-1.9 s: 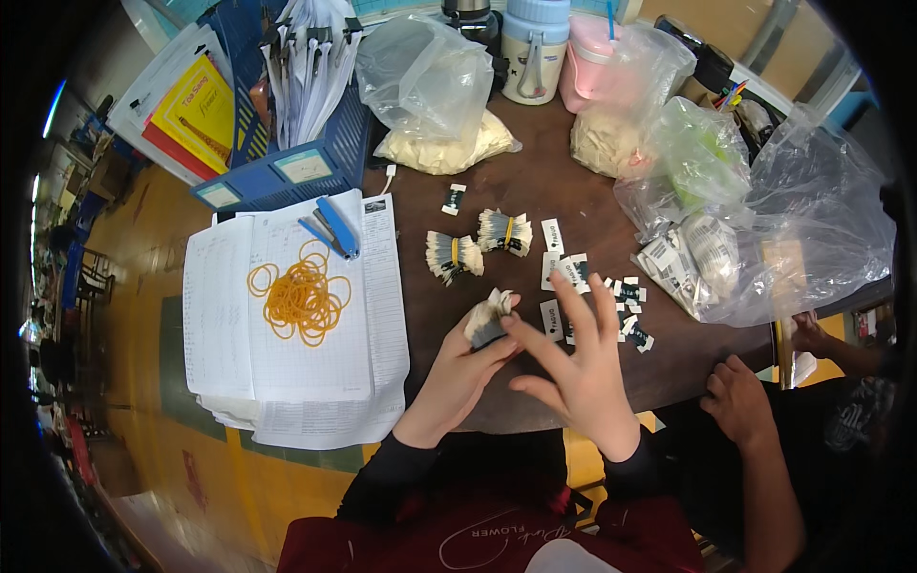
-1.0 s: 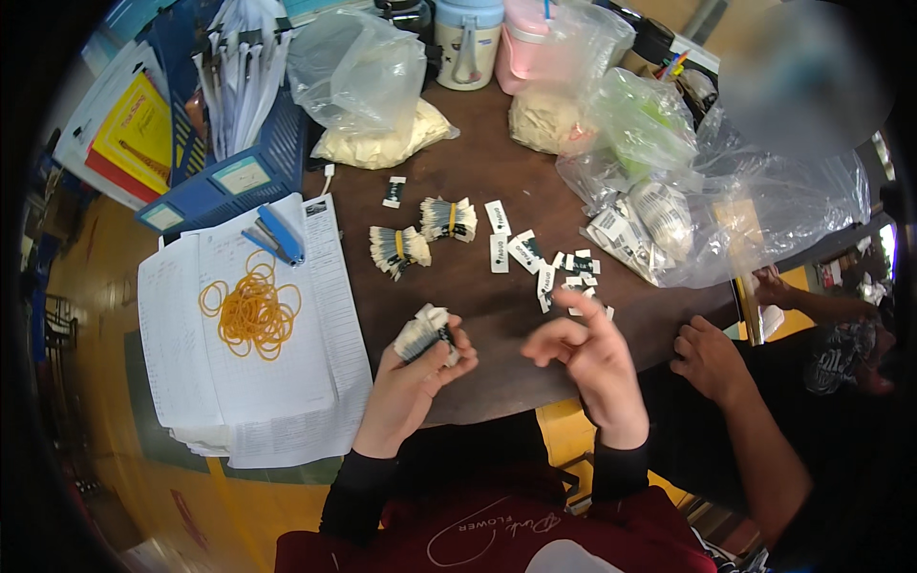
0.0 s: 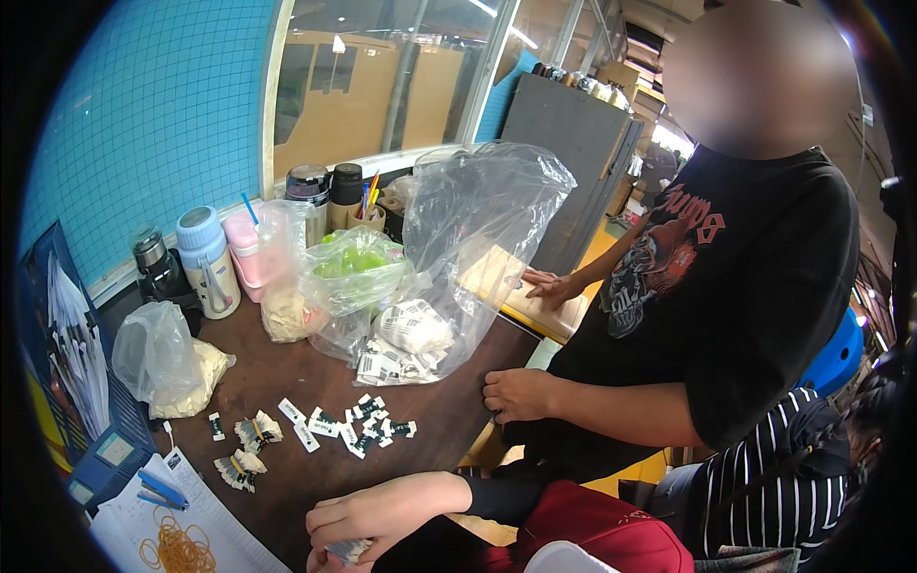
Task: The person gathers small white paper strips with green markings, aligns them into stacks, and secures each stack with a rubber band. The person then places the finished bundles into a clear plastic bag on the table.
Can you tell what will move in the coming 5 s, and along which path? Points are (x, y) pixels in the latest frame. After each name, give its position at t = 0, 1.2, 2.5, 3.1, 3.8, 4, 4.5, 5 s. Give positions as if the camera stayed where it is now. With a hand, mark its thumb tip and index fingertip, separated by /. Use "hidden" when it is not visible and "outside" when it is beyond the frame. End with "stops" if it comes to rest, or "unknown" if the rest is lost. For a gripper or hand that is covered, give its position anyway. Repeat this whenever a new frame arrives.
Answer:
stack of white and green paper strips: (348, 549) hidden (295, 539) stops
left hand: (351, 530)/(341, 507) (333, 526)/(322, 504) (311, 537)/(295, 526) stops
right hand: (370, 562)/(331, 546) (345, 545)/(305, 530) (315, 526)/(306, 505) (308, 519)/(296, 506) (315, 524)/(303, 514) stops

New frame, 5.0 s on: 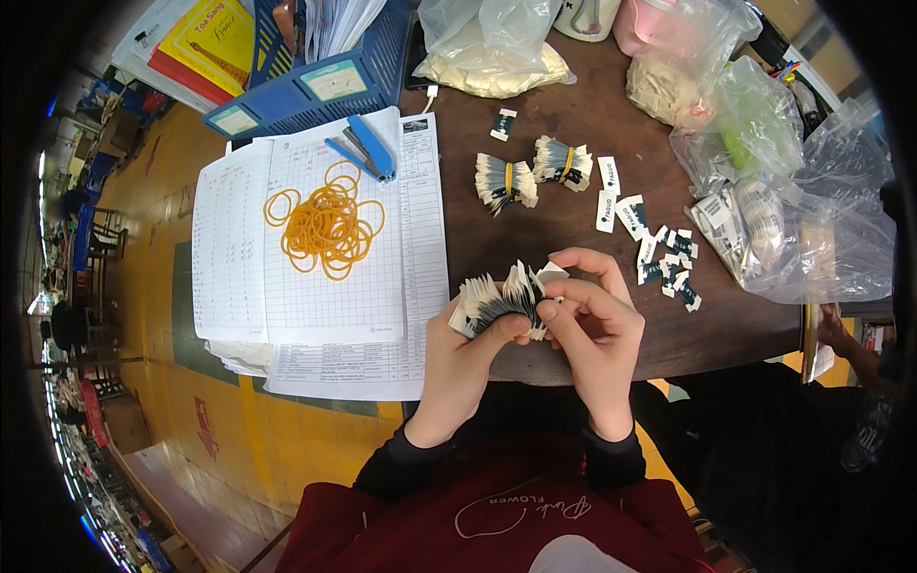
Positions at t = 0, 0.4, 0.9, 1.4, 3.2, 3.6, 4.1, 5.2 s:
stack of white and green paper strips: (502, 304) (502, 303) (503, 304) (510, 303) (528, 310) (527, 307) (532, 309) (529, 316)
left hand: (525, 315)/(517, 290) (523, 314)/(515, 290) (525, 315)/(517, 293) (527, 313)/(523, 296) (539, 321)/(532, 312) (540, 321)/(534, 310) stops
right hand: (540, 306)/(538, 285) (540, 307)/(541, 289) (541, 306)/(543, 290) (546, 306)/(545, 288) (557, 306)/(557, 283) (559, 304)/(555, 286) (556, 306)/(561, 290) (551, 315)/(544, 306)

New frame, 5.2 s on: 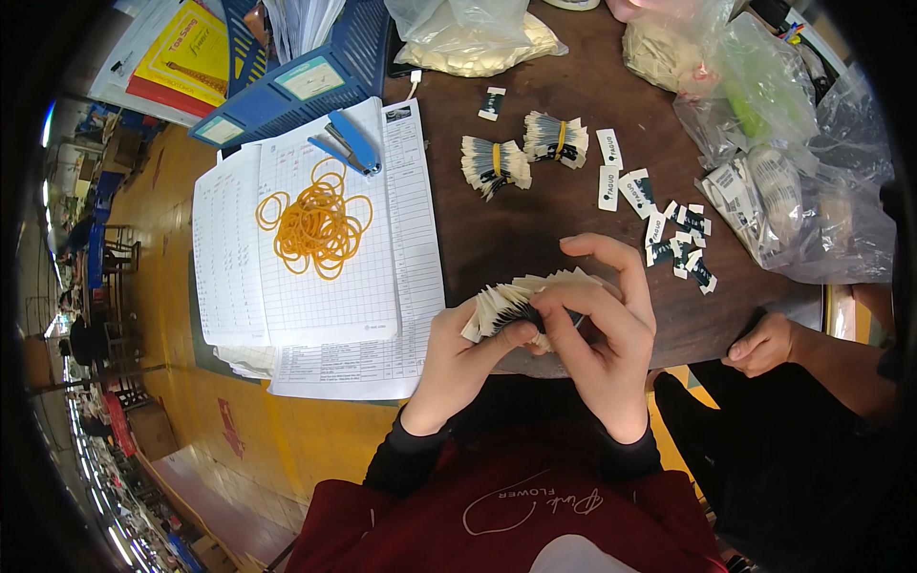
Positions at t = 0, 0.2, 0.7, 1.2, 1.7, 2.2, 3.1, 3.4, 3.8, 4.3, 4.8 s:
stack of white and green paper strips: (527, 307) (524, 307) (529, 303) (531, 307) (532, 310) (534, 311) (544, 311) stops
left hand: (530, 323)/(533, 293) (532, 324)/(535, 295) (537, 321)/(541, 298) (539, 329)/(540, 310) (544, 337)/(543, 305) (543, 342)/(539, 314) (554, 346)/(549, 321) (554, 350)/(548, 328) (556, 352)/(548, 335) (557, 359)/(550, 336) (563, 359)/(554, 333)
right hand: (550, 305)/(540, 296) (552, 306)/(541, 297) (558, 305)/(539, 294) (536, 313)/(542, 290) (541, 315)/(550, 298) (541, 318)/(543, 301) (541, 324)/(539, 302) (540, 321)/(539, 299) (536, 330)/(540, 304) stops

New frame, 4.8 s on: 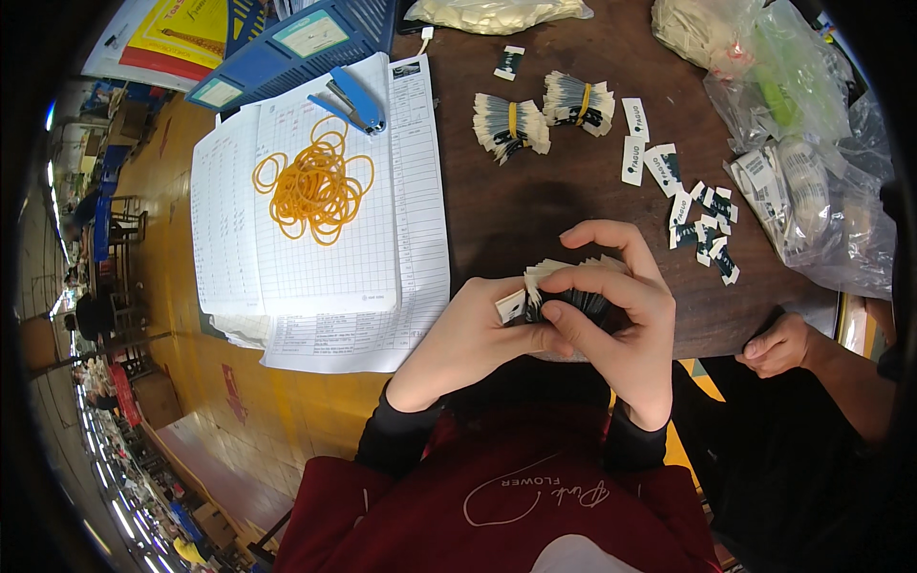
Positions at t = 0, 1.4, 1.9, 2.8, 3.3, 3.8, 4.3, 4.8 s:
stack of white and green paper strips: (562, 294) (610, 277) (604, 298) (629, 280) (626, 293) (610, 290) (591, 303) (592, 309)
yellow rubber band: hidden hidden hidden hidden (370, 173) (679, 240) (675, 287) (597, 321)
left hand: (574, 343)/(565, 313) (595, 304)/(606, 234) (580, 311)/(605, 261) (610, 311)/(614, 257) (607, 311)/(606, 272) (590, 306)/(607, 266) (564, 321)/(595, 282) (567, 323)/(587, 278)
right hand: (552, 315)/(552, 284) (613, 294)/(606, 248) (608, 312)/(611, 253) (648, 295)/(643, 220) (397, 170)/(385, 161) (719, 221)/(721, 203) (672, 306)/(668, 268) (585, 351)/(617, 288)

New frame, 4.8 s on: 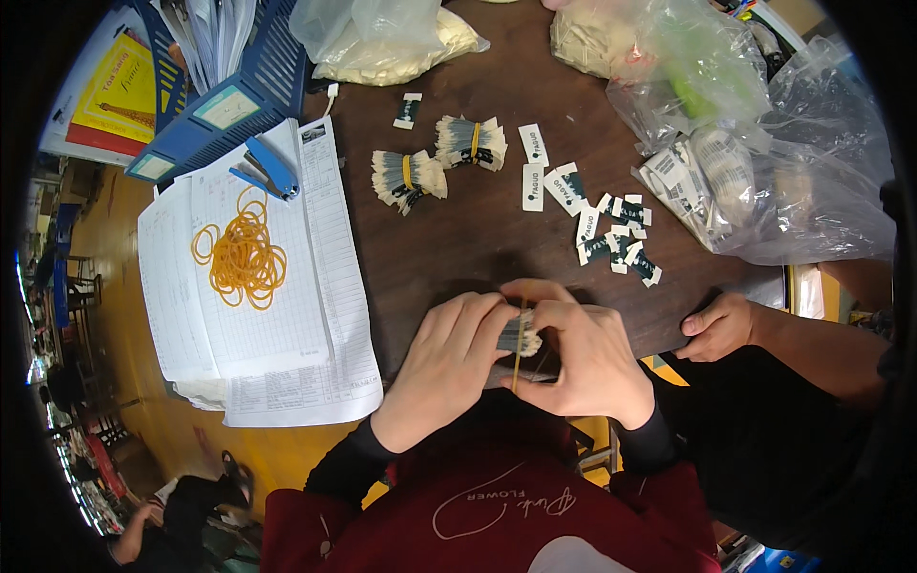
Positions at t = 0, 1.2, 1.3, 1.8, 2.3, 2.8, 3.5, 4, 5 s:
stack of white and green paper strips: (516, 334) (483, 274) (424, 272) (474, 272) (522, 320) (489, 262) (478, 143) (716, 396) (778, 239)
banded bundle of paper strips: (408, 178) (408, 178) (408, 178) (408, 178) (408, 178) (408, 178) (437, 182) (650, 251) (779, 247)
banded bundle of paper strips: (471, 142) (471, 142) (471, 142) (471, 142) (471, 142) (471, 142) (447, 140) (713, 372) (769, 234)
yellow rubber band: (519, 345) (501, 359) (493, 339) (488, 354) (520, 324) (502, 264) (472, 140) (731, 394) hidden
left hand: (495, 350)/(505, 306) (468, 301)/(484, 272) (425, 309)/(449, 261) (465, 299)/(470, 254) (498, 333)/(506, 290) (481, 297)/(436, 243) (436, 199)/(414, 159) (634, 263)/(638, 204) (732, 302)/(749, 246)
right hand: (514, 374)/(530, 313) (533, 495)/(518, 471) (598, 457)/(585, 356) (520, 490)/(503, 465) (498, 355)/(519, 266) (514, 284)/(510, 229) (467, 160)/(455, 110) (687, 397)/(723, 347) (771, 252)/(800, 233)

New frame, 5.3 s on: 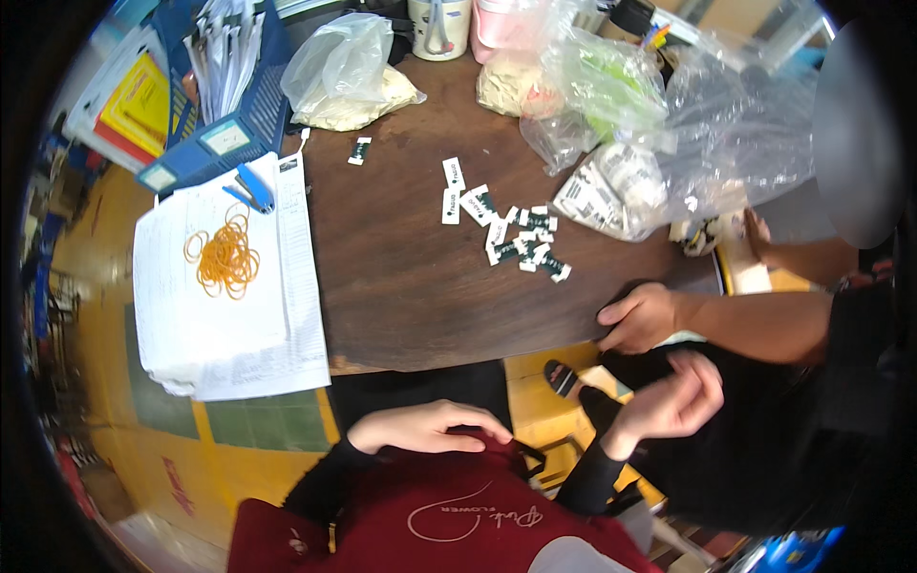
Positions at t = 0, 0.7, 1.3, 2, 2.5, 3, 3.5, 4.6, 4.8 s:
bunch of loose green and white strips: (532, 241) (514, 253) (491, 298) (423, 275) (435, 288) (443, 275) (414, 267) (474, 281) (505, 290)
green strip with white ends: hidden hidden hidden hidden hidden hidden (499, 269) (438, 294) (438, 294)
small bunch of green and white strips: hidden hidden hidden hidden hidden hidden hidden (375, 309) (355, 233)
left hand: (488, 450)/(515, 438) (492, 290)/(499, 262) (464, 291)/(466, 287) (434, 282)/(431, 258) (446, 294)/(454, 285) (445, 282)/(450, 270) (408, 269)/(396, 229) (377, 294)/(377, 281) (361, 246)/(352, 235)
right hand: (674, 346)/(694, 342) (500, 306)/(504, 289) (508, 298)/(514, 290) (533, 251)/(550, 230) (514, 263)/(517, 252) (462, 281)/(461, 273) (509, 280)/(514, 259) (475, 288)/(478, 276) (515, 298)/(519, 280)

